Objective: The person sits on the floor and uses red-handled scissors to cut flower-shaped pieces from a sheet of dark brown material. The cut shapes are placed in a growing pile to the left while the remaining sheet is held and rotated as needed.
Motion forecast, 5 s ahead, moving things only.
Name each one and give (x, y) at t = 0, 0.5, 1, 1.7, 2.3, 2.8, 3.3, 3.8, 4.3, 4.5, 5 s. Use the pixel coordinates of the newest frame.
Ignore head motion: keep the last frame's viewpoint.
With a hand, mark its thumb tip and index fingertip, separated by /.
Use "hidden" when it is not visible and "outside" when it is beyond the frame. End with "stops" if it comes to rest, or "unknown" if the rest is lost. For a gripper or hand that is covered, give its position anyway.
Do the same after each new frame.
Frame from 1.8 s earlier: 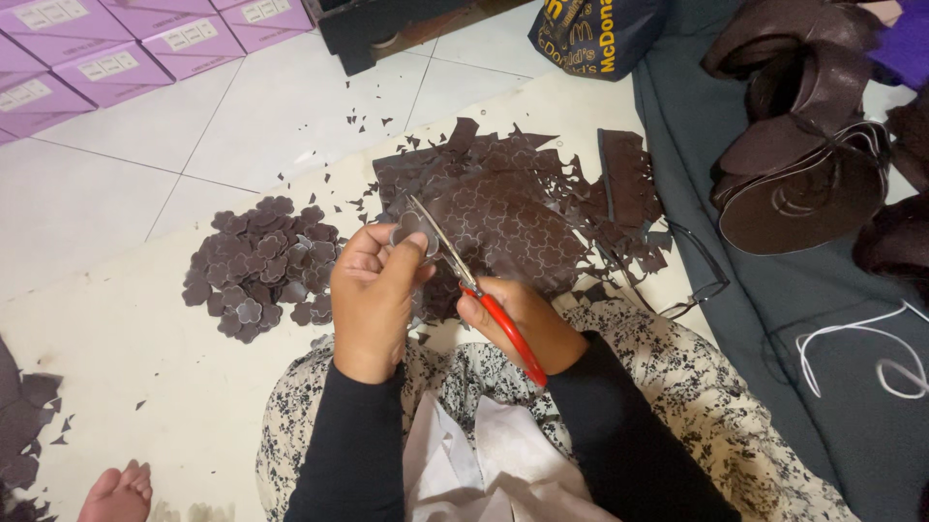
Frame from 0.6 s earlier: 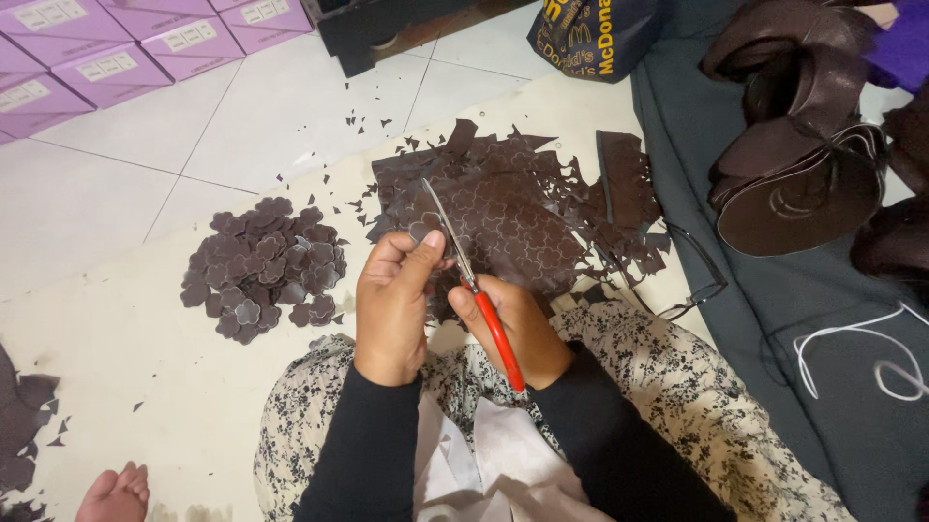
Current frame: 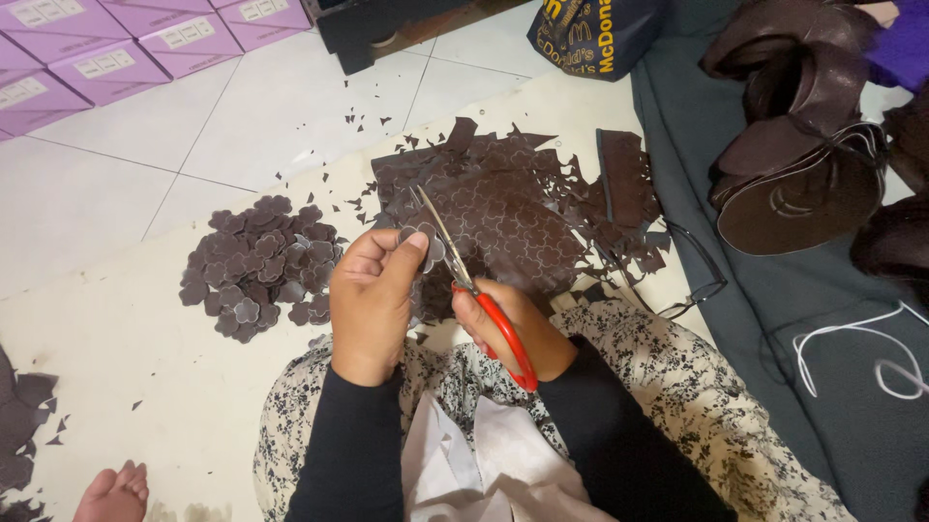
left hand: (416, 242)/(418, 248) (407, 243)/(409, 251) (428, 246)/(433, 241) (424, 248)/(430, 247) (424, 251)/(429, 250) (422, 250)/(430, 249) (419, 245)/(423, 250) (420, 247)/(424, 255) (422, 249)/(425, 256) (426, 250)/(427, 259) (426, 245)/(436, 242)

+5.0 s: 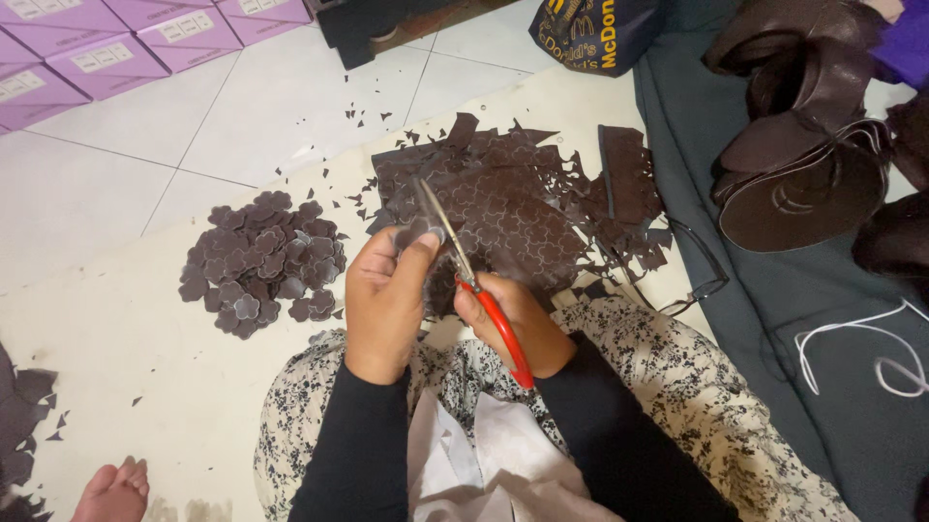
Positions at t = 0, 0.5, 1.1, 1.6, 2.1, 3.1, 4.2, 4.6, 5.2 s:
brown flower cutout: (420, 235) (410, 228) (411, 233) (403, 233) (398, 230) (403, 230) (423, 238) (433, 246) (416, 242)
left hand: (427, 241)/(437, 238) (414, 237)/(419, 235) (418, 241)/(422, 235) (410, 243)/(416, 236) (400, 238)/(407, 246) (407, 240)/(412, 245) (431, 240)/(426, 234) (433, 242)/(424, 244) (417, 242)/(410, 237)

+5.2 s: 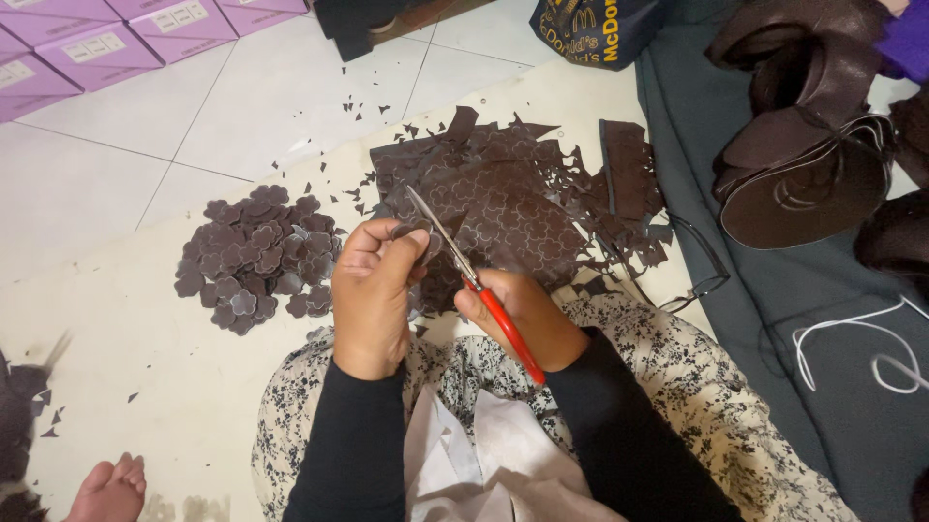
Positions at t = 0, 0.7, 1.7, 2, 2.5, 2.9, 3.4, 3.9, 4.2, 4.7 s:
red-handled scissors: (478, 286) (522, 259) (595, 245) (592, 245) (586, 242) (581, 241) (555, 240) (570, 205) (583, 231) (540, 265)
brown flower cutout: (415, 238) (432, 259) hidden hidden hidden hidden hidden hidden hidden hidden
brown strip with flower outlines: hidden hidden hidden hidden (487, 246) (464, 224) (462, 224) (391, 197) (373, 228) (340, 252)
left hand: (417, 237)/(409, 232) (425, 250)/(428, 238) (478, 276)/(466, 234) (499, 302)/(497, 242) (514, 274)/(522, 252) (478, 242)/(485, 232) (480, 251)/(487, 243) (440, 225)/(446, 222) (433, 245)/(436, 249) (434, 267)/(436, 258)
right hand: (457, 298)/(478, 316) (491, 279)/(524, 289) (576, 238)/(572, 266) (572, 240)/(569, 267) (562, 234)/(558, 263) (550, 244)/(548, 253) (513, 259)/(531, 261) (504, 227)/(521, 223) (518, 252)/(526, 246) (479, 295)/(497, 289)

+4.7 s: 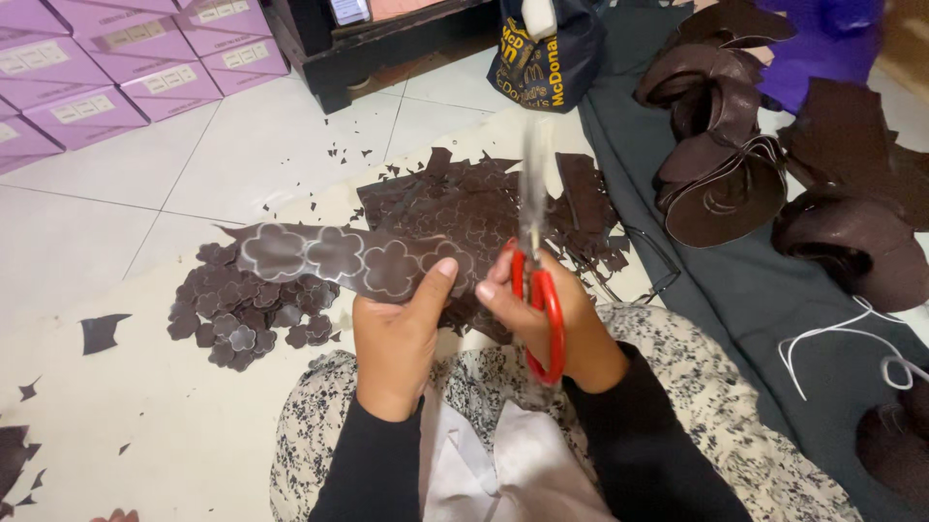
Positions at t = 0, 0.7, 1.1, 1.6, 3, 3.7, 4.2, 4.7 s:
red-handled scissors: (533, 261) (488, 311) (493, 302) (498, 302) (496, 306) (520, 271) (520, 277) (478, 317)
brown strip with flower outlines: (363, 261) (316, 260) (343, 256) (361, 255) (372, 231) (432, 240) (471, 211) (440, 208)
left hand: (446, 268)/(447, 261) (419, 258)/(414, 258) (442, 258)/(435, 253) (450, 257)/(442, 253) (448, 265)/(441, 262) (460, 289)/(478, 282) (441, 260)/(447, 254) (419, 257)/(418, 255)
right hand: (484, 292)/(498, 286) (459, 342)/(478, 347) (470, 324)/(483, 331) (485, 316)/(496, 334) (480, 315)/(494, 334) (487, 292)/(490, 299) (483, 301)/(489, 315) (456, 340)/(466, 345)

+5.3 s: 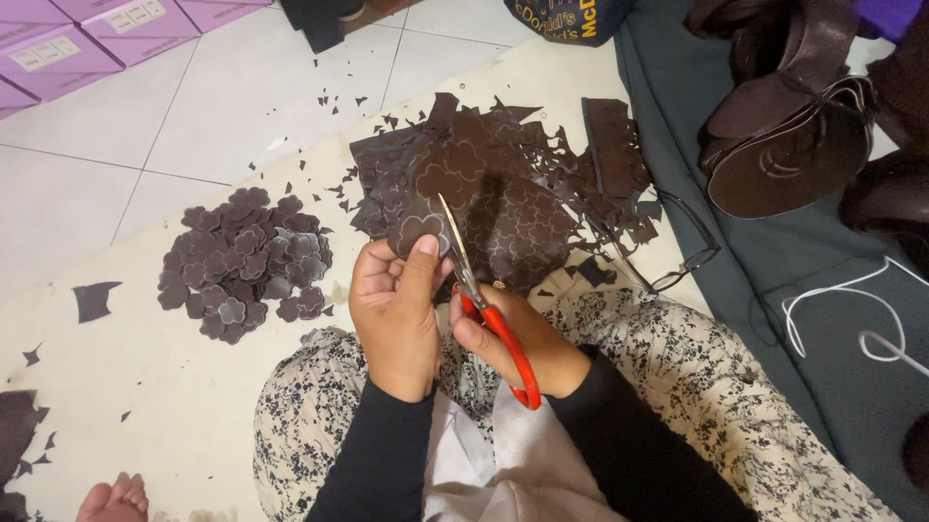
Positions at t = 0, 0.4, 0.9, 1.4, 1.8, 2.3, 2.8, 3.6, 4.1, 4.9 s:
brown strip with flower outlines: (444, 181) (443, 180) (443, 177) (444, 175) (451, 180) (459, 191) (467, 199) (452, 198) (452, 186) (449, 170)
right hand: (455, 330)/(462, 330) (456, 319)/(464, 326) (459, 319)/(469, 325) (461, 319)/(468, 326) (471, 324)/(480, 323) (472, 323)/(484, 328) (467, 332)/(481, 328) (469, 331)/(480, 324) (470, 321)/(481, 325) (476, 318)/(479, 323)

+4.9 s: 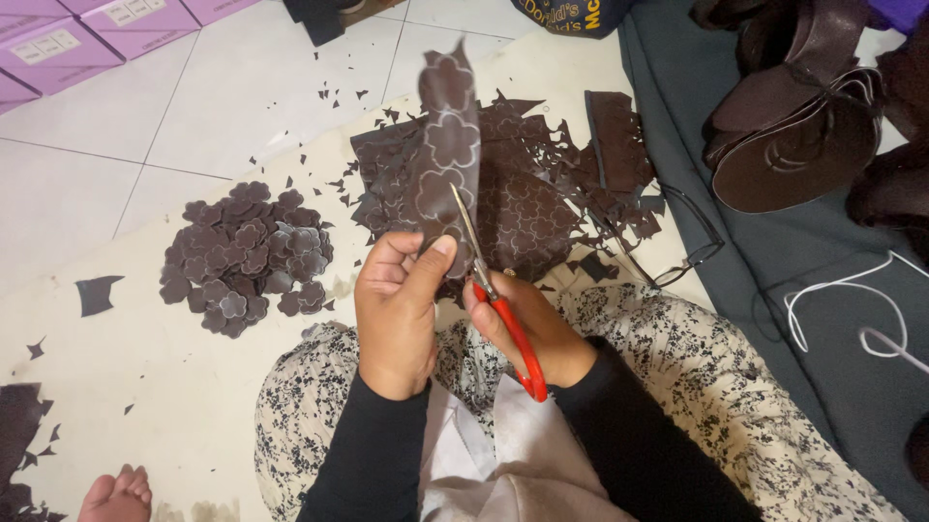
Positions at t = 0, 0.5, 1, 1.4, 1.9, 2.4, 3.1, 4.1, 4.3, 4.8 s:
brown strip with flower outlines: (449, 164) (449, 165) (452, 178) (443, 171) (448, 178) (444, 197) (471, 173) (472, 192) stops
brown flower cutout: hidden hidden hidden hidden hidden hidden hidden (412, 246) (410, 246) (435, 232)
left hand: (440, 246)/(431, 241) (444, 246)/(435, 238) (440, 247)/(438, 239) (429, 242)/(425, 241) (425, 244)/(420, 244) (417, 251)/(412, 250) (427, 236)/(435, 227) (428, 248)/(434, 248) (426, 250)/(432, 250) (442, 245)/(452, 244)
right hand: (475, 313)/(479, 319) (474, 306)/(479, 316) (481, 314)/(475, 316) (475, 323)/(473, 319) (471, 313)/(482, 321) (474, 323)/(488, 331) (466, 316)/(480, 322) (470, 314)/(489, 327) (466, 314)/(501, 333) (474, 303)/(486, 322)

